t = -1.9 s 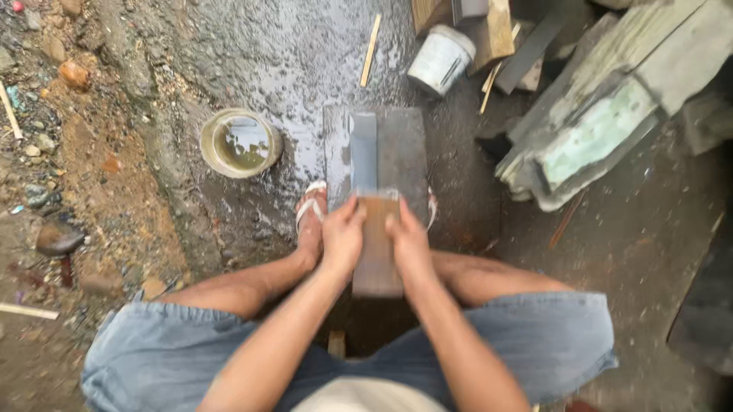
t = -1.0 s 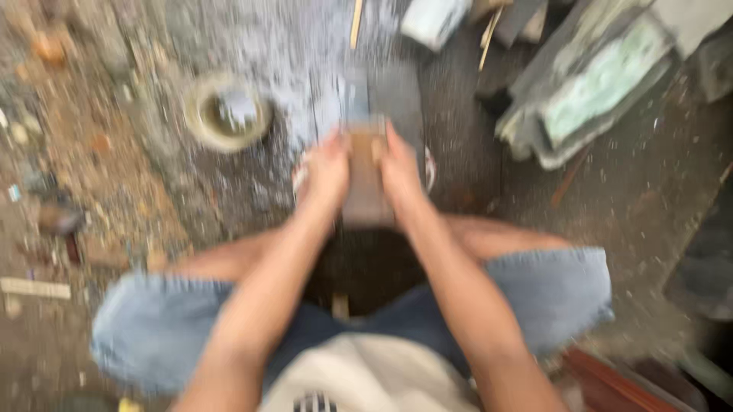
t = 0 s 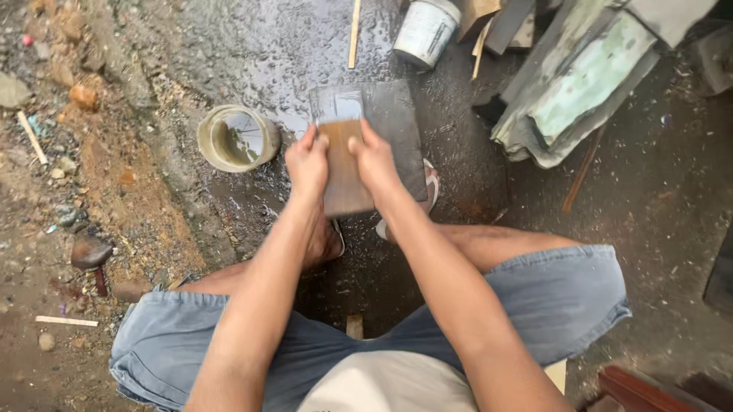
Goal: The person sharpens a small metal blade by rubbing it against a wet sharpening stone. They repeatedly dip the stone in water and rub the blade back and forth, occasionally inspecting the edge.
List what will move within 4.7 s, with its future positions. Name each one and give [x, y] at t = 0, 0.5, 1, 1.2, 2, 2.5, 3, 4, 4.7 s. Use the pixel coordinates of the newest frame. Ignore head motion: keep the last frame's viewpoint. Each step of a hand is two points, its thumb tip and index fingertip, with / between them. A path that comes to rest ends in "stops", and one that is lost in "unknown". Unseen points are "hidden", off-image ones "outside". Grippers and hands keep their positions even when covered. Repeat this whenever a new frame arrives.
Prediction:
brown wooden block: [344, 167] [357, 205] [373, 231] [361, 160] [366, 194] [359, 162] [366, 159] [364, 227] [351, 164]
small slotted metal blade: [338, 119] [349, 156] [367, 180] [356, 115] [360, 145] [352, 118] [361, 111] [354, 173] [343, 118]
left hand: [325, 136]/[318, 121] [335, 170]/[325, 155] [349, 178]/[343, 165] [344, 142]/[336, 131] [347, 164]/[340, 152] [340, 139]/[335, 125] [351, 134]/[345, 121] [333, 181]/[319, 166] [331, 144]/[322, 130]
right hand: [353, 144]/[362, 122] [361, 175]/[370, 151] [374, 188]/[382, 166] [372, 154]/[380, 132] [374, 173]/[378, 149] [370, 160]/[379, 140] [379, 150]/[388, 127] [367, 185]/[372, 161] [364, 161]/[372, 140]

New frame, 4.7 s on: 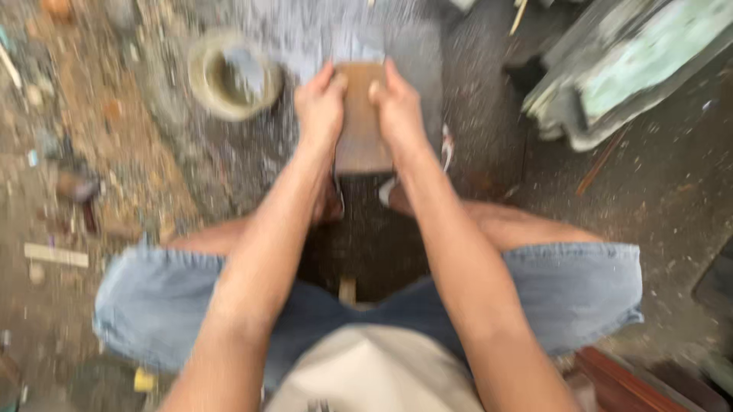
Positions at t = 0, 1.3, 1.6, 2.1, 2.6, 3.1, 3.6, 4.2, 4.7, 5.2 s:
brown wooden block: [362, 117] [358, 122] [355, 140] [359, 116] [373, 152] [382, 203] [386, 183] [378, 107] [394, 222] [413, 200]
small slotted metal blade: [359, 61] [354, 62] [353, 85] [356, 58] [373, 91] [382, 143] [385, 123] [378, 48] [376, 160] [293, 145]
left hand: [342, 90]/[333, 72] [339, 93]/[330, 74] [338, 112]/[335, 99] [341, 84]/[335, 71] [355, 108]/[343, 93] [364, 130]/[356, 114] [369, 128]/[363, 112] [362, 72]/[356, 56] [361, 178]/[361, 141] [289, 135]/[296, 137]
right hand: [377, 116]/[389, 91] [371, 102]/[379, 75] [365, 121]/[374, 94] [371, 112]/[376, 86] [386, 125]/[400, 99] [391, 150]/[410, 113] [395, 135]/[406, 107] [391, 86]/[406, 59] [406, 210]/[420, 157] [420, 175]/[426, 131]

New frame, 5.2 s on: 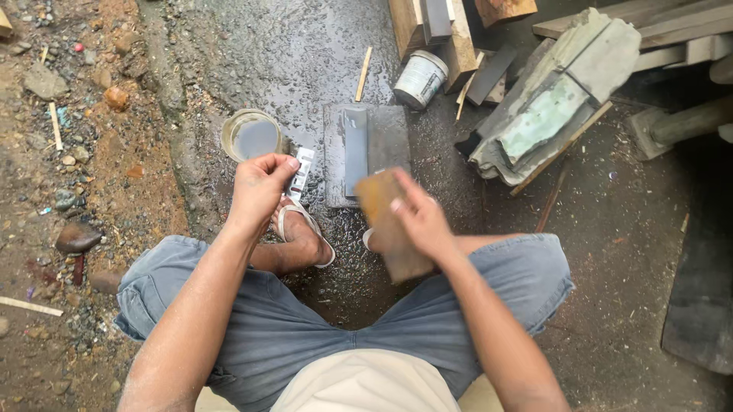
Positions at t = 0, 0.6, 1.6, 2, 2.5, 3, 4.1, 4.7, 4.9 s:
brown wooden block: [392, 227] [403, 156] [400, 150] stops
small slotted metal blade: [301, 173] [305, 161] [386, 187] [356, 179] [364, 166] [367, 188] [375, 195] [379, 195] [375, 180]
left hand: [300, 165]/[304, 168] [292, 168]/[295, 169] [261, 139]/[261, 153] [348, 153]/[353, 163] [320, 174]/[317, 154] [325, 170]/[319, 152] [327, 164]/[320, 140] [331, 170]/[329, 145] [331, 165]/[329, 141]
right hand: [395, 202]/[399, 170] [399, 134]/[413, 116] [390, 174]/[390, 173] [362, 164]/[358, 166] [372, 180]/[363, 167] [371, 218]/[366, 200] [375, 210]/[372, 189] [382, 209]/[381, 195] [381, 201]/[377, 184]

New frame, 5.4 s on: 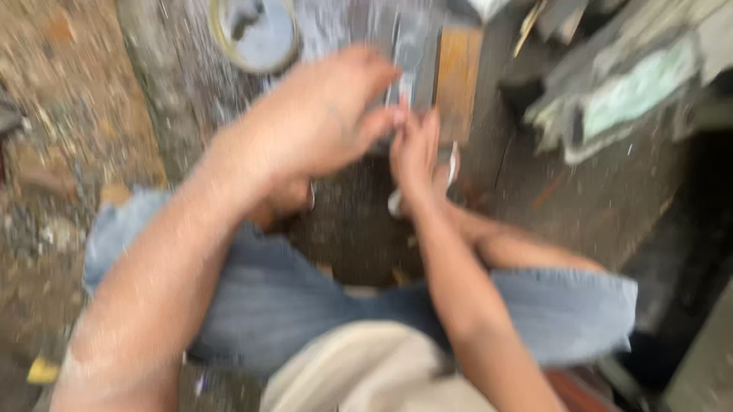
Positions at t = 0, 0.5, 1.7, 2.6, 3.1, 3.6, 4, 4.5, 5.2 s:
small slotted metal blade: [405, 92] [401, 134] [412, 192] [487, 218] [485, 212] [412, 125] [445, 137] [400, 126] [406, 110]
left hand: [399, 114]/[397, 71] [399, 109]/[393, 69] [393, 184]/[388, 180] [447, 221]/[443, 220] [430, 212]/[445, 197] [383, 109]/[397, 91] [368, 190]/[398, 145] [391, 119]/[402, 100] [401, 106]/[402, 105]
right hand: [402, 136]/[402, 112] [397, 149]/[398, 134] [443, 200]/[431, 203] [467, 210]/[473, 189] [474, 202]/[476, 187] [408, 143]/[412, 124] [438, 151]/[445, 128] [403, 144]/[408, 118] [402, 140]/[408, 116]

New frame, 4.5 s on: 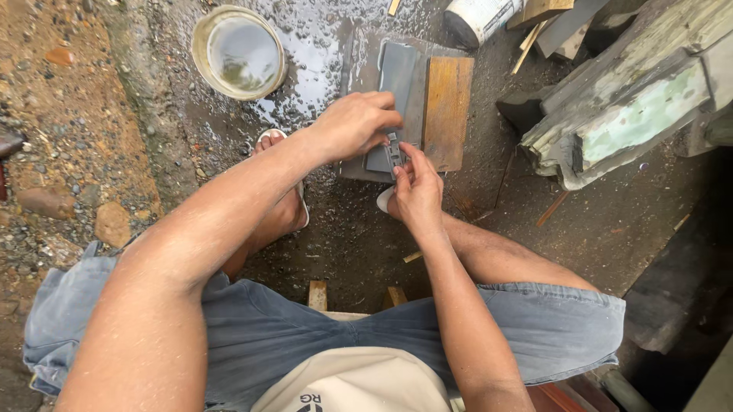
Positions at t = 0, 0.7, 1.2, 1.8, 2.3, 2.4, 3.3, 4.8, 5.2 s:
small slotted metal blade: [393, 151] [399, 135] [396, 122] [399, 130] hidden hidden hidden hidden hidden
left hand: [383, 144]/[395, 126] [393, 131]/[395, 130] [390, 125]/[393, 123] [391, 132]/[393, 130] [383, 146]/[391, 147] [388, 143]/[392, 141] [385, 136]/[391, 136] [384, 138]/[386, 138] [384, 138]/[384, 138]
right hand: [397, 168]/[401, 143] [395, 165]/[401, 142] [396, 165]/[399, 138] [399, 170]/[405, 146] [392, 179]/[392, 155] [395, 181]/[398, 156] [395, 169]/[399, 149] [396, 172]/[401, 145] [398, 172]/[403, 144]

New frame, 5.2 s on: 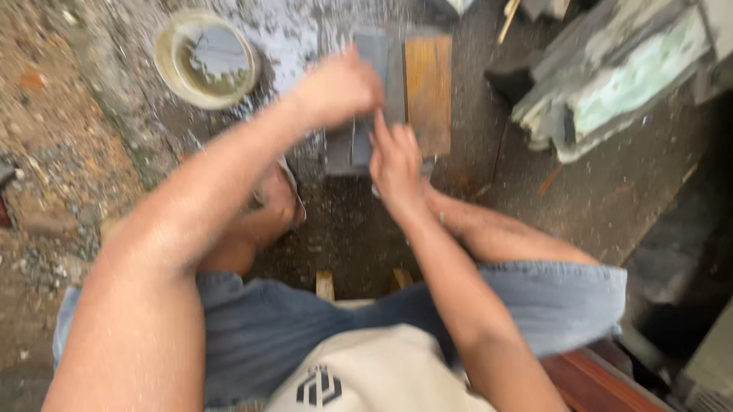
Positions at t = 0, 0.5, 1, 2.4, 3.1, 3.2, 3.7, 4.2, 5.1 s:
small slotted metal blade: hidden hidden hidden hidden [364, 132] [367, 140] [380, 181] [368, 132] hidden
left hand: [365, 122]/[366, 123] [376, 129]/[378, 130] [376, 143]/[377, 142] [367, 154]/[370, 155] [361, 143]/[364, 142] [358, 139]/[358, 141] [363, 170]/[371, 167] [364, 144]/[366, 140] [372, 182]/[381, 182]
right hand: [385, 156]/[386, 127] [390, 164]/[390, 135] [393, 176]/[391, 148] [384, 187]/[382, 164] [379, 176]/[375, 153] [372, 176]/[369, 159] [378, 185]/[378, 163] [375, 169]/[376, 147] [388, 206]/[392, 182]

